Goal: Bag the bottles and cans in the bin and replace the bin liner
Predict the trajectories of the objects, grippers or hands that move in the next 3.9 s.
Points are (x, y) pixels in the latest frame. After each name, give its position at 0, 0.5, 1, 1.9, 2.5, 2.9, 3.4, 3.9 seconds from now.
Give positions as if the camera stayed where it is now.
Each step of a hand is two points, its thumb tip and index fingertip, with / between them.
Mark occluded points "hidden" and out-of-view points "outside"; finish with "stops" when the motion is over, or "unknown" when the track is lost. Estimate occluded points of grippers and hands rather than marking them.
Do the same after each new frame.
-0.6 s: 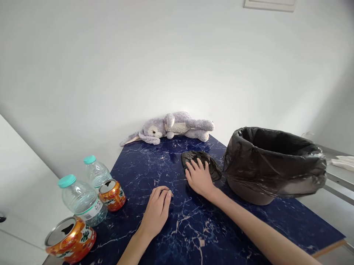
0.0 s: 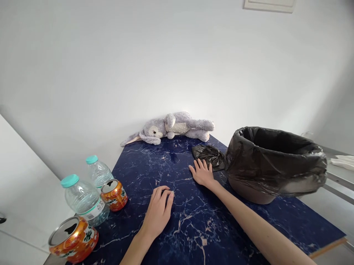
folded black trash bag: (209, 156) (216, 151) stops
left hand: (172, 194)/(175, 197) (174, 196)/(175, 198) (175, 199)/(175, 197) (171, 193)/(170, 189) (171, 194)/(172, 191) (173, 197)/(174, 194) (174, 201)/(177, 198) (175, 202)/(178, 199)
right hand: (191, 167)/(195, 161) (200, 172)/(203, 166) (203, 220)/(198, 199) (206, 218)/(199, 198) (207, 219)/(200, 200) (208, 220)/(201, 201) (207, 223)/(201, 202) (207, 224)/(201, 203)

